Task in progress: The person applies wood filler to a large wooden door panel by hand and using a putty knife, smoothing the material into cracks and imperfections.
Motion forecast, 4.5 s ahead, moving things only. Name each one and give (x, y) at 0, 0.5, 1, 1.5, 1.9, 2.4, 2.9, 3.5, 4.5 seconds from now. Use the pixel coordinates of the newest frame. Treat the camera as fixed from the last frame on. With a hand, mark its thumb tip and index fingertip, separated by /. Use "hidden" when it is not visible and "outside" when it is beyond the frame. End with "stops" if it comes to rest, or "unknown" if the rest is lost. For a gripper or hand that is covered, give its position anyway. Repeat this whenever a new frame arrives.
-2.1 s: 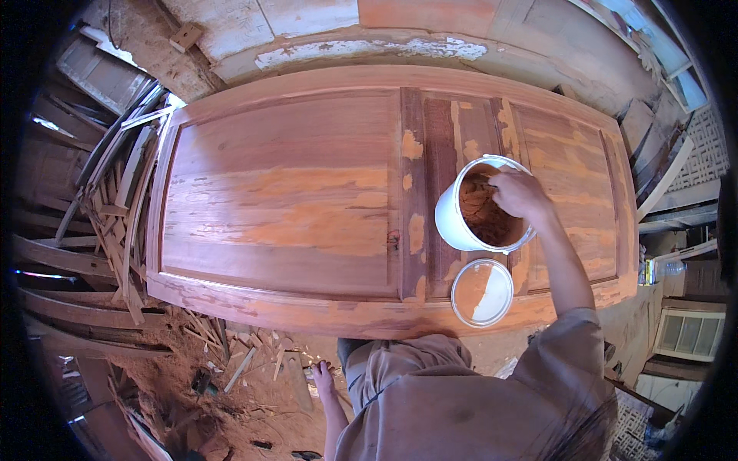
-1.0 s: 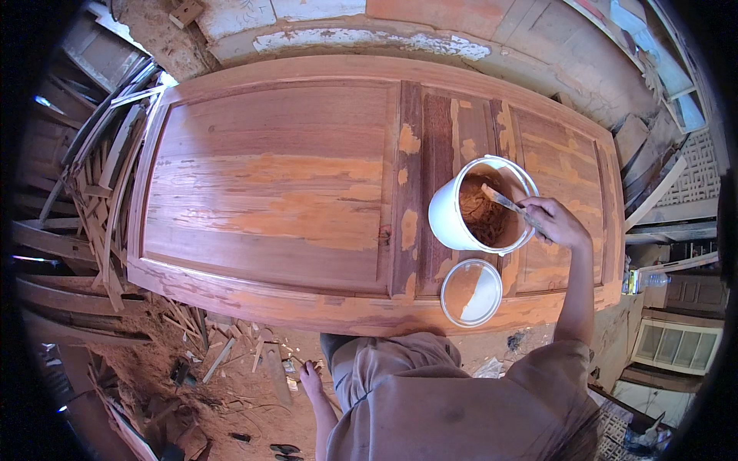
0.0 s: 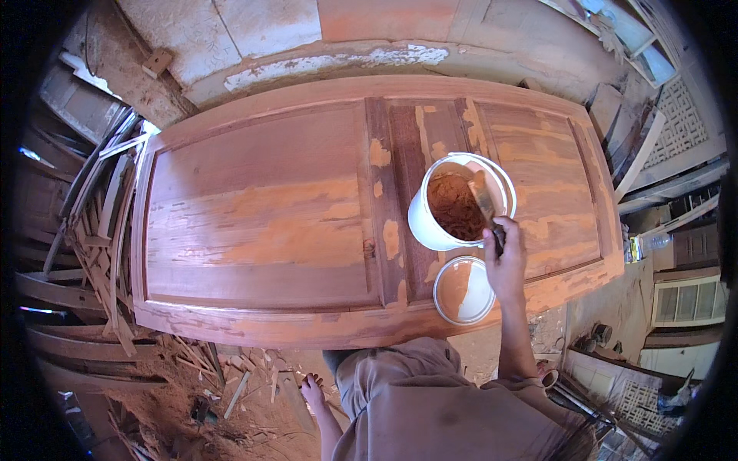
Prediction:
metal putty knife: (488, 210) (483, 225) (500, 216) (440, 231) (293, 321) (262, 319) (265, 273) (251, 277) (235, 270)
left hand: (308, 374)/(309, 372) (316, 374)/(320, 373) (329, 382)/(330, 383) (293, 388)/(297, 388) (182, 353)/(185, 352) (143, 273)/(136, 274) (138, 263)/(141, 270) stops
right hand: (488, 232)/(499, 219) (477, 236)/(484, 228) (507, 218)/(507, 203) (456, 217)/(431, 203) (304, 301)/(287, 309) (255, 309)/(267, 296) (260, 281)/(271, 269) (247, 283)/(256, 268) (232, 278)/(238, 262)

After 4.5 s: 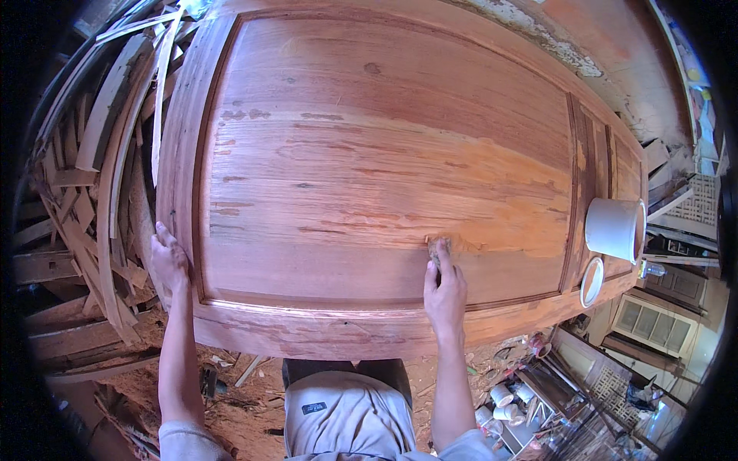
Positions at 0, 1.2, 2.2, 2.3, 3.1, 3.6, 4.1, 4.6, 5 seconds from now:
metal putty knife: (436, 255) (401, 255) (481, 248) (497, 251) (413, 272) (405, 239) (414, 228) (359, 254) (335, 240)
right hand: (432, 268)/(441, 244) (399, 271)/(408, 248) (488, 263)/(482, 250) (508, 263)/(501, 252) (415, 281)/(416, 259) (411, 257)/(405, 240) (420, 245)/(414, 225) (357, 256)/(363, 229) (331, 251)/(341, 223)

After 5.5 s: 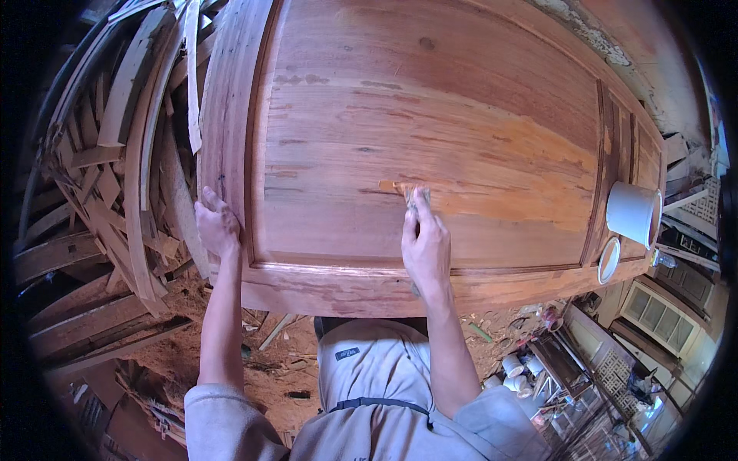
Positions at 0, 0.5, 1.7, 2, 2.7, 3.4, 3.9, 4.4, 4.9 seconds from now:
metal putty knife: (413, 201) (426, 209) (467, 207) (478, 206) (425, 202) (528, 208) (464, 204) (472, 195) (486, 210)
right hand: (409, 213)/(416, 187) (422, 218)/(429, 196) (464, 216)/(469, 197) (473, 216)/(479, 197) (440, 211)/(437, 190) (530, 215)/(524, 200) (463, 210)/(470, 188) (468, 204)/(471, 187) (485, 212)/(491, 195)

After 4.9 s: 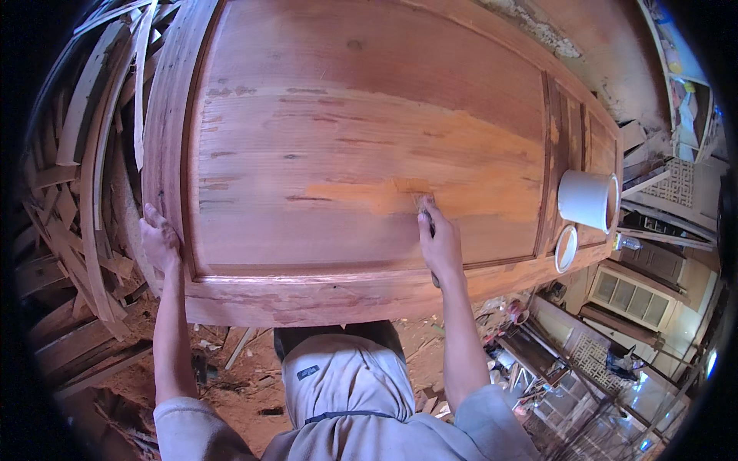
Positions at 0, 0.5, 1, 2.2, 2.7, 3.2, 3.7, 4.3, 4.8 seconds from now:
metal putty knife: (426, 212) (447, 198) (456, 209) (480, 201) (425, 231) (368, 203) (349, 201) (333, 209) (321, 195)
right hand: (424, 214)/(430, 196) (443, 205)/(448, 190) (456, 210)/(459, 195) (484, 204)/(479, 193) (425, 230)/(427, 211) (364, 213)/(373, 189) (343, 213)/(355, 186) (330, 215)/(341, 191) (315, 210)/(323, 184)

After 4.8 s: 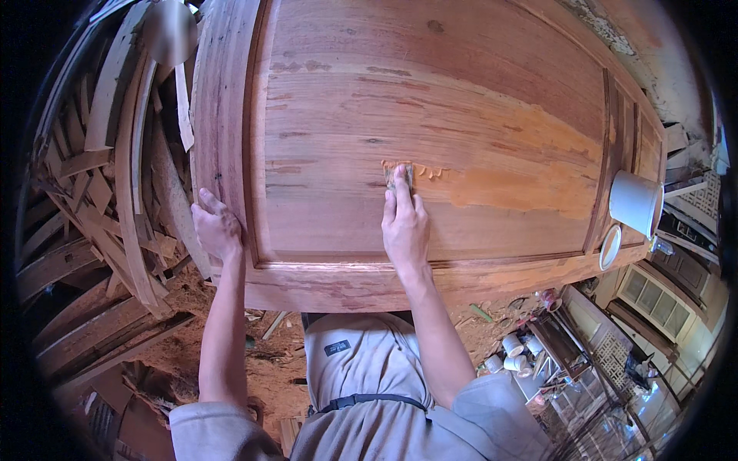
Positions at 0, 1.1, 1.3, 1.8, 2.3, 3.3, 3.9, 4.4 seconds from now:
metal putty knife: (397, 182) (491, 201) (442, 227) (401, 211) (386, 206) (368, 190) (458, 214) (393, 274)
left hand: (205, 188)/(201, 205) (206, 192)/(202, 207) (205, 192)/(202, 207) (205, 191)/(205, 207) (207, 191)/(205, 210) (210, 184)/(205, 205) (211, 185)/(204, 202) (187, 155)/(184, 167)
right hand: (390, 197)/(399, 170) (480, 207)/(478, 187) (438, 225)/(440, 207) (401, 222)/(411, 198) (383, 222)/(394, 194) (373, 209)/(369, 184) (448, 225)/(450, 201) (392, 254)/(395, 229)

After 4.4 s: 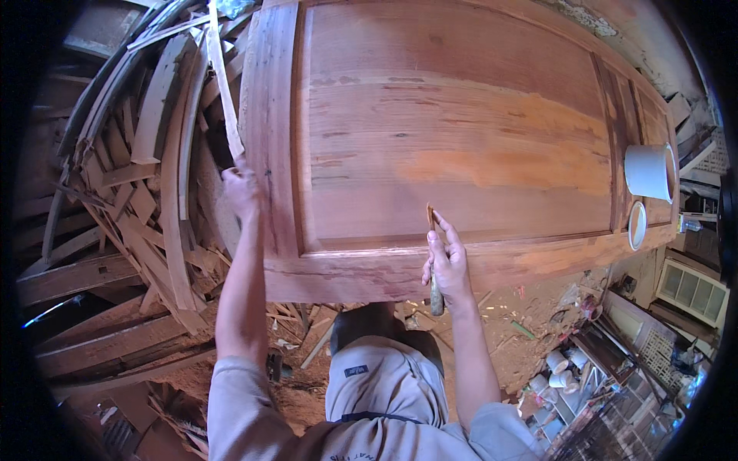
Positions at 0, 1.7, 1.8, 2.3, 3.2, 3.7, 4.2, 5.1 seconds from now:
metal putty knife: (434, 254) (372, 190) (371, 181) (357, 177) (417, 191) (432, 188) (405, 182) (331, 196)
left hand: (241, 157)/(235, 172) (259, 153)/(254, 169) stops
right hand: (431, 231)/(432, 214) (368, 202)/(378, 176) (365, 198)/(376, 173) (362, 191)/(363, 173) (413, 197)/(421, 171) (428, 198)/(436, 176) (411, 194)/(410, 178) (330, 210)/(340, 181)

